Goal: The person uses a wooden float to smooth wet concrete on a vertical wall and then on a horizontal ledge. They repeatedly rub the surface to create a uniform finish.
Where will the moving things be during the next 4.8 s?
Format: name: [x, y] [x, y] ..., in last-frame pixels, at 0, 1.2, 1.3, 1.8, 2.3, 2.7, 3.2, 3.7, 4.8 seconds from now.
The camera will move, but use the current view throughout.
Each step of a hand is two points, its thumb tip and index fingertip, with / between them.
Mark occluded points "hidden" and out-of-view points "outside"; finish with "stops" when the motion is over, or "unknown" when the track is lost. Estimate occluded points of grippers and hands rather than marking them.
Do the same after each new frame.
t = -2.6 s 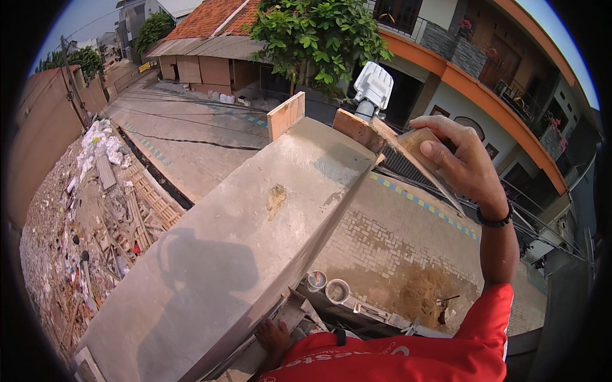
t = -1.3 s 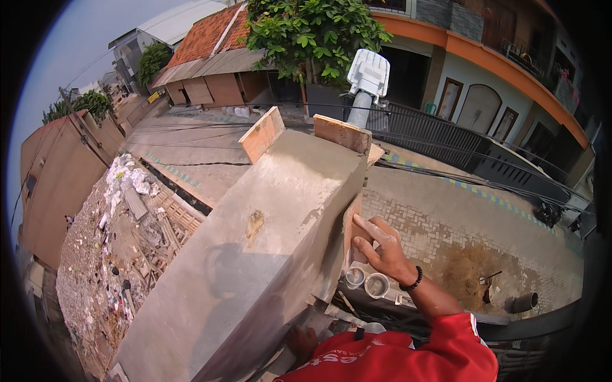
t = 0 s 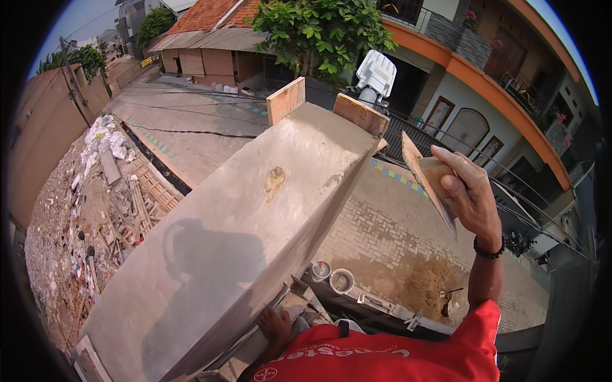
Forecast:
wooden plastering float: [428, 181] [386, 168] [380, 170] [409, 154] [360, 191] [411, 160] [353, 195] [371, 171] [342, 181]
right hand: [436, 180]/[428, 153] [397, 154]/[389, 143] [388, 160]/[380, 148] [411, 131]/[402, 125] [372, 163]/[364, 150] [410, 138]/[402, 133] [380, 172]/[366, 150] [370, 184]/[378, 151] [348, 203]/[353, 168]

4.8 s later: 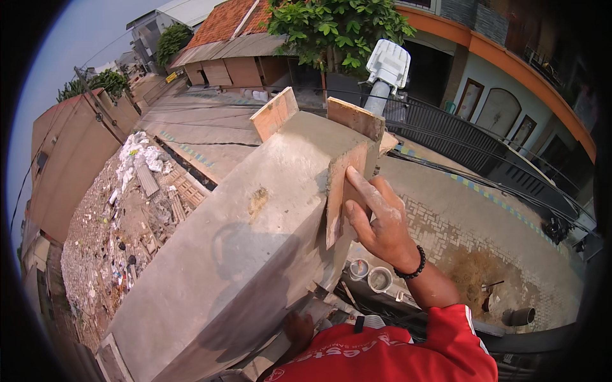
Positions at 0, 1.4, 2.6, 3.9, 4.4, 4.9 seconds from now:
wooden plastering float: [344, 191] [412, 167] [382, 178] [407, 153] [423, 155] [355, 185]
right hand: [354, 212]/[354, 177] [415, 141]/[406, 130] [383, 160]/[379, 149] [394, 128]/[391, 125] [430, 157]/[426, 112] [362, 199]/[366, 166]

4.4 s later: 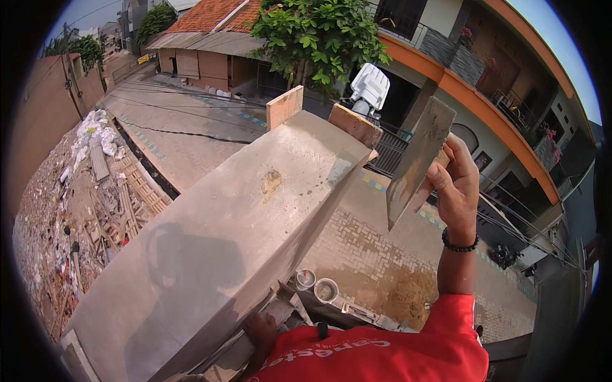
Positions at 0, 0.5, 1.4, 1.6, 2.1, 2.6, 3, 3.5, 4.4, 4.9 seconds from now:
wooden plastering float: [421, 162] [342, 187] [336, 187] [327, 229] [360, 236] [388, 178] [417, 164] [393, 161] [402, 163] [372, 179]
right hand: [429, 163]/[426, 131] [345, 201]/[354, 171] [339, 210]/[347, 177] [334, 237]/[335, 208] [367, 243]/[365, 215] [398, 167]/[390, 158] [411, 142]/[399, 135] [389, 145]/[378, 138] [404, 146]/[390, 131] [379, 181]/[382, 154]

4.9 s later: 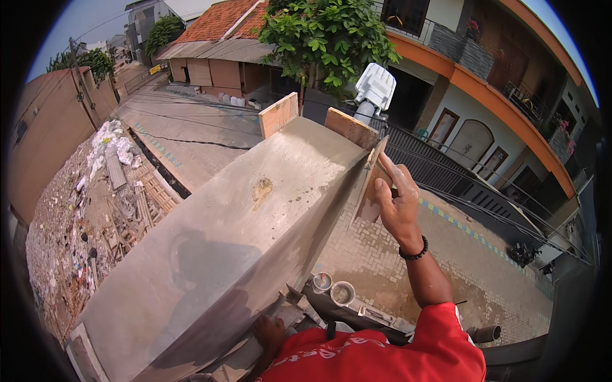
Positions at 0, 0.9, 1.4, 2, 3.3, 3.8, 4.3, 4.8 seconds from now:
wooden plastering float: [371, 181] [346, 209] [341, 221] [385, 223] [345, 175] [362, 196] [350, 189] [344, 184]
right hand: [379, 183]/[380, 155] [350, 220]/[354, 192] [343, 229]/[345, 203] [390, 221]/[380, 205] [350, 170]/[336, 148] [368, 196]/[374, 169] [349, 197]/[357, 168] [346, 196]/[353, 167]

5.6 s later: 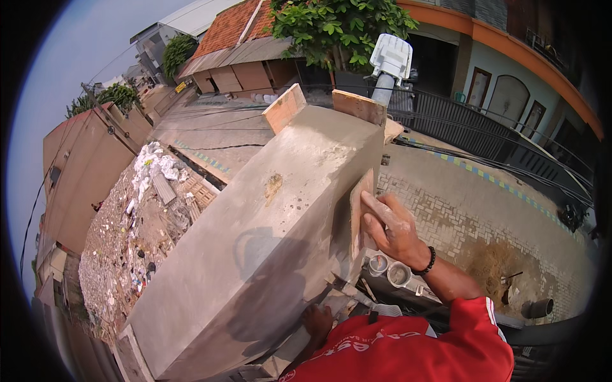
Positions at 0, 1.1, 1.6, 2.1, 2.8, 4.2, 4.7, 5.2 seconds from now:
wooden plastering float: [361, 212] [385, 170] [434, 196] [406, 165] [387, 174] [368, 174] [367, 191] [362, 199]
left hand: [327, 307]/[315, 307] [332, 305]/[320, 305] [334, 306]/[322, 305] [336, 306]/[323, 305] [336, 306]/[324, 305] [307, 356]/[312, 323] [246, 304]/[221, 293] [245, 305]/[221, 291]
right hand: [368, 215]/[363, 189] [389, 175]/[389, 140] [433, 185]/[431, 163] [395, 145]/[388, 139] [368, 158]/[364, 151] [375, 188]/[371, 160] [371, 199]/[368, 172] [365, 204]/[364, 176]

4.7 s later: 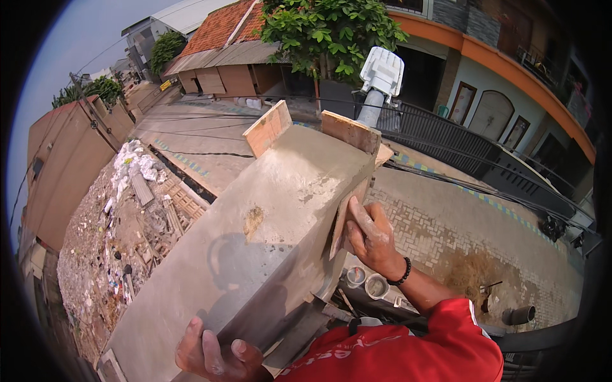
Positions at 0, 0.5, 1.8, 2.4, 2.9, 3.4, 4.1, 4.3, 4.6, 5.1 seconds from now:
wooden plastering float: [346, 218] [341, 226] [320, 232] [307, 284] [306, 289] [303, 295] [353, 205] [299, 276] [338, 205] [324, 207]
left hand: [226, 339]/[199, 328] [224, 341]/[199, 327] [233, 340]/[211, 324] [229, 335]/[207, 319] [218, 329]/[201, 315] [218, 332]/[201, 316] [226, 334]/[207, 318] stops
right hand: [350, 226]/[348, 199] [344, 230]/[344, 204] [334, 239]/[332, 212] [315, 279]/[310, 258] [312, 286]/[312, 260] [310, 289]/[313, 262] [359, 205]/[365, 179] [313, 264]/[316, 235] [349, 205]/[355, 181] [343, 208]/[348, 183]

